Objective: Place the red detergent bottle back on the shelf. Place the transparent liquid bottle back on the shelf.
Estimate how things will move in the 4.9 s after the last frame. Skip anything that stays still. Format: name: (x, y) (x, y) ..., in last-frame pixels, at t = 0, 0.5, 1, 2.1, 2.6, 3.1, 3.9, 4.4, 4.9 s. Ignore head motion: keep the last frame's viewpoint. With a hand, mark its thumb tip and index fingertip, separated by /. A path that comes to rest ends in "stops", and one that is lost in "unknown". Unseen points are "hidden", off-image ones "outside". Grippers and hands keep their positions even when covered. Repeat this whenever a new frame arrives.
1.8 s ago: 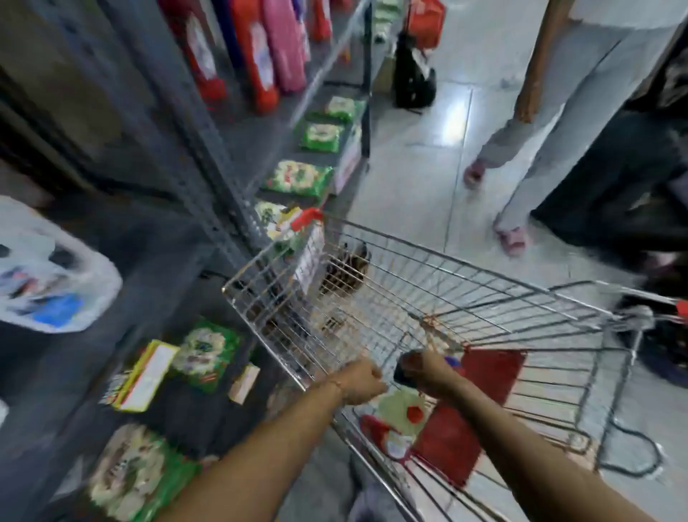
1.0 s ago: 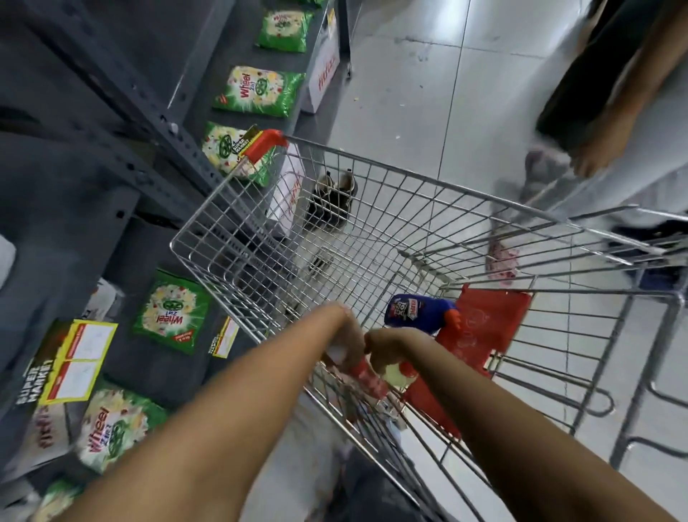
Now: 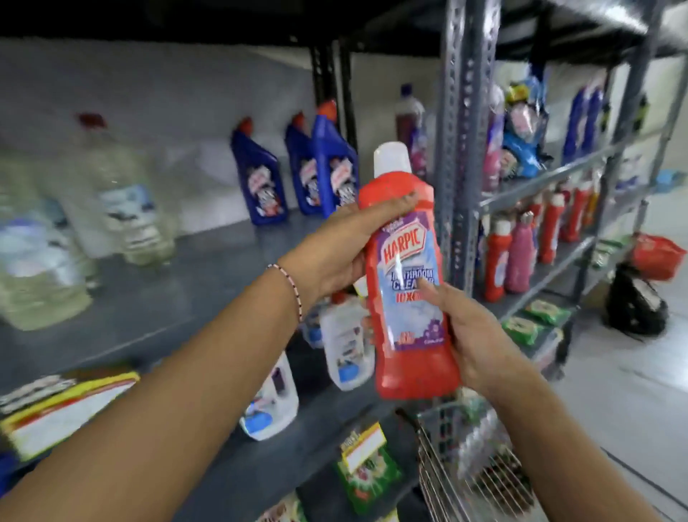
red Harpic bathroom cleaner bottle: (409, 280) (53, 247) outside outside stops
transparent liquid bleach bottle: outside outside outside outside outside outside (538, 463) (356, 254) (154, 195)
left hand: (414, 204)/(422, 215) (42, 156)/(54, 152) outside (10, 359)/(15, 310) outside outside (522, 403)/(532, 418) (351, 128)/(375, 157) (160, 156)/(155, 159)
right hand: (414, 288)/(379, 288) (63, 370)/(67, 299) outside (142, 349)/(138, 314) outside outside (583, 494)/(534, 496) (399, 301)/(300, 320) (167, 257)/(148, 243)

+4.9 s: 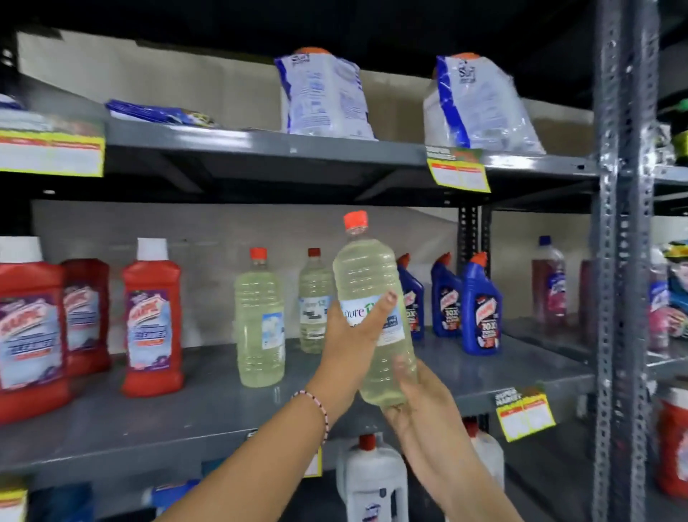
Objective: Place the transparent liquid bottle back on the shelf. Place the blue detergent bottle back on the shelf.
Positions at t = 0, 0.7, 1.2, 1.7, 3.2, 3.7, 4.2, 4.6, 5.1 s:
transparent liquid bleach bottle: (372, 314) (335, 312) (337, 314) hidden (331, 318) stops
blue Harpic toilet cleaner bottle: outside outside outside outside outside (462, 338) (427, 324) (420, 318) (429, 312)
left hand: (398, 297)/(383, 293) (343, 351)/(343, 332) (350, 369)/(349, 350) outside outside (471, 369)/(448, 324) (438, 352)/(425, 314) (423, 347)/(407, 329) (436, 342)/(418, 326)
right hand: (386, 362)/(373, 349) (330, 358)/(324, 352) (360, 378)/(365, 344) outside outside (493, 361)/(474, 353) (432, 349)/(438, 325) (434, 354)/(432, 338) (445, 347)/(443, 332)

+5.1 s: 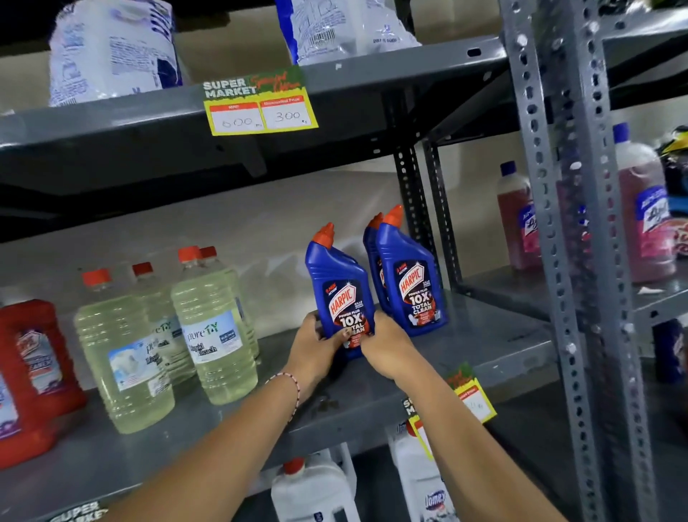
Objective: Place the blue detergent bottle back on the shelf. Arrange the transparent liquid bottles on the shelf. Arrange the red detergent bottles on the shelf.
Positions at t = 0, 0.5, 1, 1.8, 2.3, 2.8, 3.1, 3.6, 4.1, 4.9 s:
red Harpic bathroom cleaner bottle: (14, 407) (14, 407) (14, 407) (14, 407) (14, 407) (14, 407) (14, 407) (14, 407) (14, 407) outside
blue Harpic toilet cleaner bottle: (342, 296) (349, 293) (353, 293) (383, 287) stops
left hand: (351, 332)/(333, 315) (359, 329)/(341, 310) (339, 345)/(324, 330) (208, 391)/(214, 363) (190, 397)/(201, 370) (90, 383)/(100, 375) (76, 368)/(124, 367) (77, 376)/(117, 377) (87, 375)/(128, 378) outside
right hand: (359, 337)/(361, 317) (362, 335)/(371, 307) (355, 339)/(374, 327) (183, 390)/(195, 354) (191, 399)/(210, 349) (103, 367)/(145, 371) (91, 377)/(138, 379) (83, 424)/(135, 384) (100, 431)/(131, 386) outside/(27, 422)

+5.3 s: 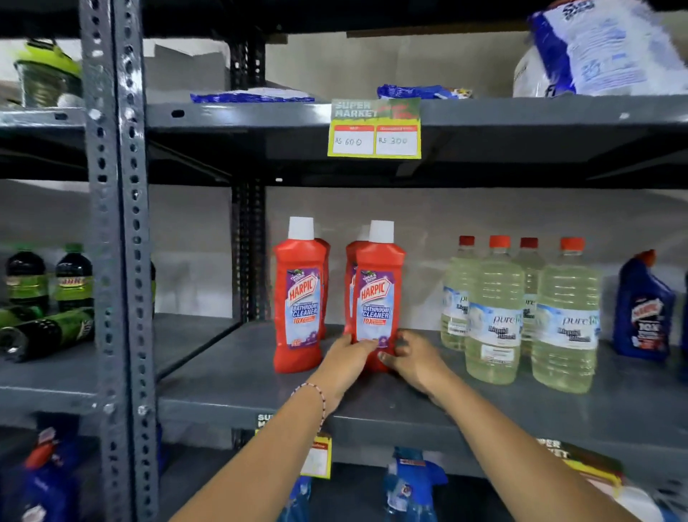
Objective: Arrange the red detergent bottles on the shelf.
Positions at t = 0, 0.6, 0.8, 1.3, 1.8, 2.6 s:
red Harpic bathroom cleaner bottle: (376, 298) (365, 298) stops
left hand: (376, 345)/(379, 336) (367, 347)/(369, 338) (325, 338)/(328, 342) (287, 343)/(286, 333) (299, 344)/(289, 331) (301, 347)/(294, 329)
right hand: (379, 360)/(382, 342) (368, 359)/(374, 341) (368, 341)/(372, 335) (293, 368)/(316, 343) (341, 341)/(355, 341) (354, 361)/(359, 340)

